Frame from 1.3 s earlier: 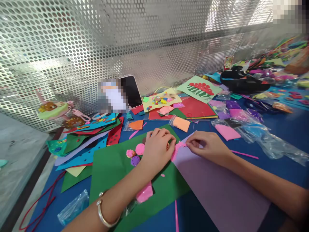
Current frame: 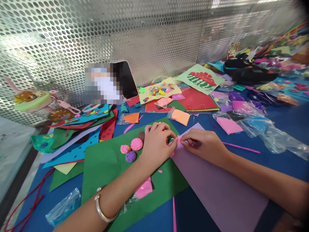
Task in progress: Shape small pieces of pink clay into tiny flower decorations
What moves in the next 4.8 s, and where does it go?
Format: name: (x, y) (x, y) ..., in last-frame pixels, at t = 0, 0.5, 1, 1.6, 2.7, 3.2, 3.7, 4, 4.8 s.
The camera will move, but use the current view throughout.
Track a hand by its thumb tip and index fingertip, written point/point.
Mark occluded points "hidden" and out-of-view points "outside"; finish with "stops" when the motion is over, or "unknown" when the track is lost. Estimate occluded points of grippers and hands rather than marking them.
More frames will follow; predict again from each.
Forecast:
clear bag of pink clay: (140, 191) (140, 191) (140, 191) (140, 191) (140, 191) (140, 191) (140, 191) (143, 196) (151, 203)
thin metal needle tool: (181, 141) (182, 139) (180, 146) (175, 139) hidden (175, 140) stops
left hand: (177, 138)/(176, 140) (175, 135)/(176, 136) (153, 160)/(159, 158) (155, 163)/(161, 164) (165, 150)/(172, 149) (153, 158)/(162, 151) (125, 197)/(119, 189) (130, 201)/(127, 201) (132, 203)/(145, 206)
right hand: (185, 142)/(182, 144) (185, 140)/(182, 141) (186, 149)/(181, 152) (186, 142)/(176, 142) (179, 143)/(170, 145) (195, 130)/(183, 131) (169, 191)/(159, 179) (153, 216)/(149, 190) (157, 202)/(154, 197)

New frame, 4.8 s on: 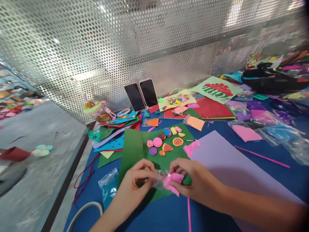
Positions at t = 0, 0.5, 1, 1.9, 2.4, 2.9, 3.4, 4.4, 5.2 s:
clear bag of pink clay: (169, 181) (171, 188) (172, 190) (180, 194) (180, 194) (177, 176) stops
small piece of pink clay: hidden hidden hidden (155, 164) (156, 171) (163, 203) (164, 203) (164, 204) (165, 211)
left hand: (156, 178)/(165, 181) (162, 188)/(166, 193) (159, 187)/(163, 191) (151, 173)/(158, 166) (148, 182)/(157, 173) (154, 225)/(163, 209) (157, 231)/(166, 222) (160, 210)/(164, 210) (161, 212)/(165, 211)
right hand: (174, 183)/(171, 178) (177, 191)/(173, 187) (180, 193)/(177, 190) (184, 166)/(178, 166) (182, 181)/(181, 185) (184, 199)/(180, 200) (183, 196)/(181, 200) stops

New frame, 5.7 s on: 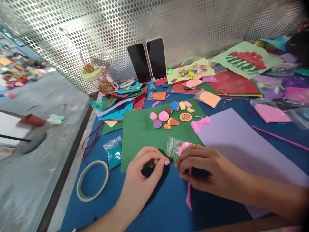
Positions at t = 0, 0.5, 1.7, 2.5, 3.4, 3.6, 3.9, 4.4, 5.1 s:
clear bag of pink clay: (179, 148) (179, 150) (179, 150) (179, 150) (179, 150) (179, 150) (174, 151) (169, 146) (167, 142)
small piece of pink clay: (167, 162) hidden hidden (169, 158) (170, 164) (172, 156) (175, 148) (179, 137) (181, 150)
left hand: (162, 159)/(168, 164) (168, 180)/(171, 178) (171, 184)/(173, 183) (162, 154)/(168, 156) unknown
right hand: (184, 174)/(181, 179) (189, 173)/(186, 177) (187, 165)/(185, 168) (169, 157)/(168, 160) (168, 174)/(170, 173) (168, 164)/(174, 170) (171, 158)/(181, 166) (180, 133)/(179, 140) (177, 159)/(187, 154)

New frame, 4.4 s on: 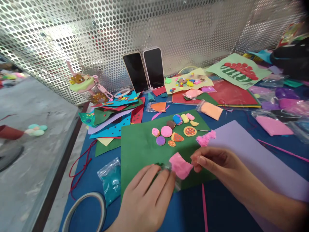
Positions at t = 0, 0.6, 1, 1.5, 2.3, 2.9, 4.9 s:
small piece of pink clay: (193, 162) (200, 184) (195, 185) (200, 207) (193, 197) (190, 186) (189, 183)
left hand: (166, 185)/(176, 177) (202, 187)/(202, 183) (193, 187)/(199, 191) (199, 208)/(202, 211) (188, 200)/(194, 199) (184, 189)/(191, 193) outside/(177, 214)
right hand: (194, 158)/(193, 165) (199, 198)/(209, 189) (196, 197)/(201, 195) (199, 222)/(205, 212) (195, 204)/(193, 199) (191, 192)/(188, 187) (188, 184)/(192, 186)

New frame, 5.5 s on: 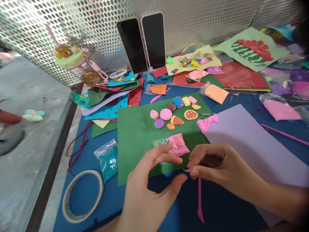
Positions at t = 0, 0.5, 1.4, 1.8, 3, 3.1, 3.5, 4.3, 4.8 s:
left hand: (180, 175)/(174, 148) (184, 168)/(172, 145) (164, 179)/(148, 164) (168, 216)/(180, 198) unknown
right hand: (187, 172)/(190, 173) (187, 175)/(192, 172) (184, 176)/(188, 179) (188, 167)/(189, 168) (182, 181)/(175, 183) (185, 176)/(175, 180) (219, 152)/(218, 167) (204, 125)/(192, 138) (208, 122)/(187, 130)

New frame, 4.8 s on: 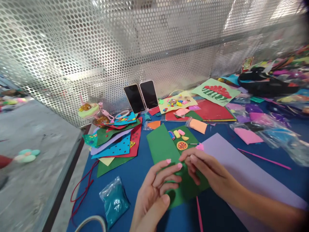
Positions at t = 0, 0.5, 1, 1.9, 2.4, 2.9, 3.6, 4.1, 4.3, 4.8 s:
small piece of pink clay: hidden hidden (185, 172) (181, 173) (181, 183) (179, 184) (172, 182) (185, 196) (188, 201) (192, 218)
left hand: (171, 194)/(170, 164) (172, 189)/(170, 161) (170, 191)/(177, 167) (172, 190)/(180, 175) (175, 188)/(181, 187) (173, 187)/(179, 187) (165, 187)/(174, 184) (177, 211)/(185, 198) (180, 213)/(188, 203) (181, 214)/(181, 201)
right hand: (190, 156)/(178, 162) (181, 161)/(177, 166) (181, 164)/(182, 171) (183, 172)/(180, 175) (182, 180)/(178, 183) (180, 185)/(178, 187) (191, 175)/(179, 176) (188, 198)/(184, 195) (189, 207)/(185, 208) (192, 224)/(187, 224)

